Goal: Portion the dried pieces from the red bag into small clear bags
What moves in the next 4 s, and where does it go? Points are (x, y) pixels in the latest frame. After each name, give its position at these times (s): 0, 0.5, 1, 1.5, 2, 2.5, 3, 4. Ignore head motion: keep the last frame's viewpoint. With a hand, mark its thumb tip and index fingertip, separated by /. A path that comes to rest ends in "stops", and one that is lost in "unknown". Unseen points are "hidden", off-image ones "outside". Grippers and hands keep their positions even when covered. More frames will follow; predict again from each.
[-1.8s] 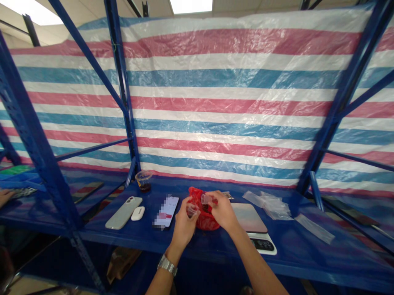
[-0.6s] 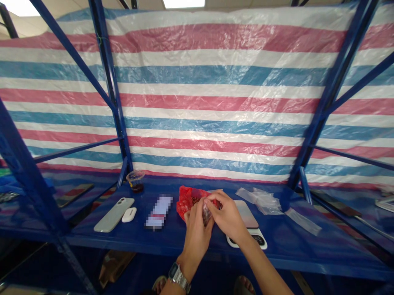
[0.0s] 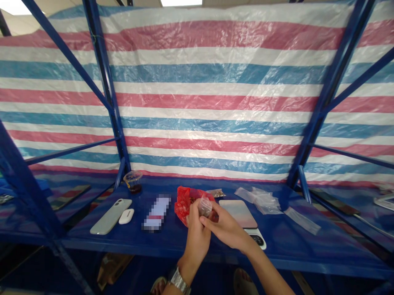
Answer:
small clear zip bag: (206, 208) (240, 198) (236, 212) (236, 212) (236, 212) (235, 212) (211, 197) (216, 194)
left hand: (209, 214)/(204, 200) (217, 221)/(208, 199) (210, 219)/(208, 202) (209, 222)/(214, 211) (218, 211)/(228, 204) (211, 217)/(221, 211) (218, 230)/(228, 227) (212, 224)/(220, 220)
right hand: (201, 215)/(199, 203) (236, 201)/(238, 196) (239, 198)/(238, 193) (250, 193)/(246, 194) (243, 194)/(240, 194) (234, 215)/(231, 202) (213, 200)/(209, 192) (215, 194)/(215, 192)

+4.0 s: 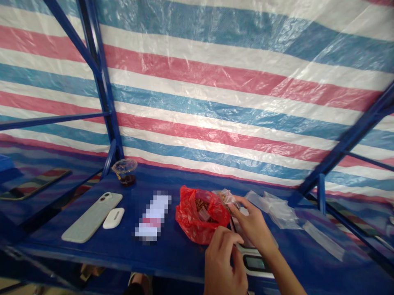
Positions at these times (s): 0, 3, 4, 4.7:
small clear zip bag: (231, 202) hidden (183, 213) (195, 216)
right hand: (231, 203)/(229, 198) (206, 214)/(204, 211) (210, 214)/(202, 206) (209, 211)/(195, 205)

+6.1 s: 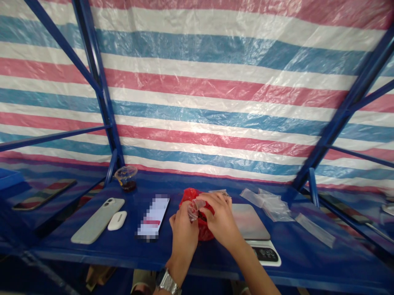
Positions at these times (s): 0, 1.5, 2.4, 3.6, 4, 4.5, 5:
small clear zip bag: (193, 212) (225, 198) (247, 219) (239, 224) (227, 226) (225, 223) (223, 224)
left hand: (192, 215)/(195, 206) (211, 218)/(201, 194) (221, 223)/(226, 214) (227, 218)/(221, 207) (224, 212)/(225, 215) (224, 214)/(225, 214) (223, 215)/(222, 219)
right hand: (205, 206)/(196, 202) (237, 196)/(236, 199) (267, 202)/(261, 200) (244, 212)/(242, 214) (233, 212)/(234, 206) (228, 210)/(228, 200) (223, 212)/(223, 202)

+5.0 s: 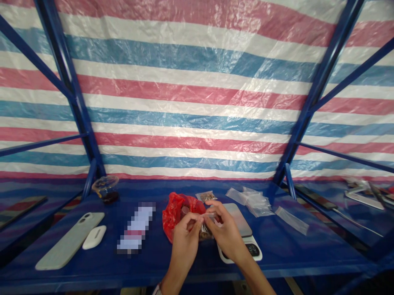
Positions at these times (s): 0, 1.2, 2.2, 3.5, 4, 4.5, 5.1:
small clear zip bag: (205, 227) (220, 197) stops
small clear zip bag: hidden (238, 197) (203, 241) (169, 211) hidden hidden (158, 206)
left hand: (204, 218)/(205, 222) (194, 216)/(203, 216) (217, 244)/(218, 230) (169, 221)/(167, 213) unknown
right hand: (204, 215)/(205, 205) (238, 194)/(231, 193) (213, 233)/(208, 244) (189, 219)/(183, 211) (194, 211)/(189, 204) (194, 211)/(186, 202) (191, 214)/(182, 210)

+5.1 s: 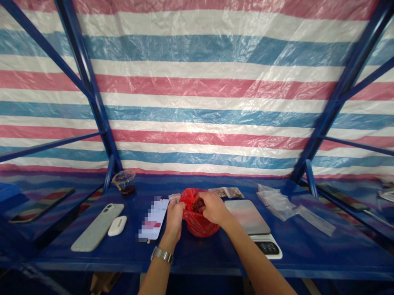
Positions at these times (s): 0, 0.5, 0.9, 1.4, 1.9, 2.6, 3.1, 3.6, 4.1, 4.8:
small clear scoop cup: (199, 204) (203, 201) (196, 206) (199, 203) (194, 203) (204, 193) (211, 203) (218, 207) (204, 205) (201, 205)
small clear zip bag: (174, 199) (180, 201) (192, 209) (193, 207) (190, 208) (179, 206) (178, 204) stops
left hand: (186, 207)/(187, 204) (184, 201)/(184, 198) (193, 209)/(195, 204) (195, 210)/(197, 198) (192, 208)/(193, 197) (186, 202)/(180, 202) (179, 206)/(179, 202) (181, 206)/(180, 203) (185, 201)/(184, 201) (185, 201)/(183, 201)
right hand: (205, 209)/(196, 204) (207, 204)/(202, 198) (203, 210)/(196, 205) (205, 206)/(192, 200) (199, 205)/(188, 199) (206, 200)/(200, 191) (215, 210)/(210, 203) (222, 209)/(216, 207) (208, 211)/(205, 202) (204, 209)/(200, 204)

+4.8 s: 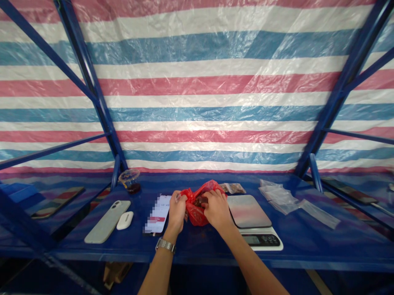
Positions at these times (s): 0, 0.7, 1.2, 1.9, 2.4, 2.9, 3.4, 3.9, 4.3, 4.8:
small clear scoop cup: (203, 201) (201, 201) (199, 193) (193, 194) (190, 198) (206, 198) (204, 201) (208, 200) (209, 206) (202, 208)
small clear zip bag: (180, 197) (182, 197) (185, 199) (186, 199) (187, 202) (182, 205) (187, 216) (182, 208) (192, 229) (189, 223)
left hand: (187, 196)/(185, 197) (192, 195)/(188, 195) (195, 198)/(192, 195) (193, 198)/(191, 195) (191, 202)/(192, 196) (186, 202)/(183, 204) (188, 195)/(188, 200) (187, 204)/(183, 206) (195, 205)/(191, 209) (190, 199)/(188, 206)
right hand: (206, 204)/(202, 199) (206, 203)/(202, 199) (203, 195)/(198, 192) (200, 196)/(194, 190) (195, 198)/(187, 195) (212, 200)/(206, 195) (210, 204)/(201, 199) (215, 203)/(208, 199) (214, 212)/(207, 209) (205, 210)/(200, 207)

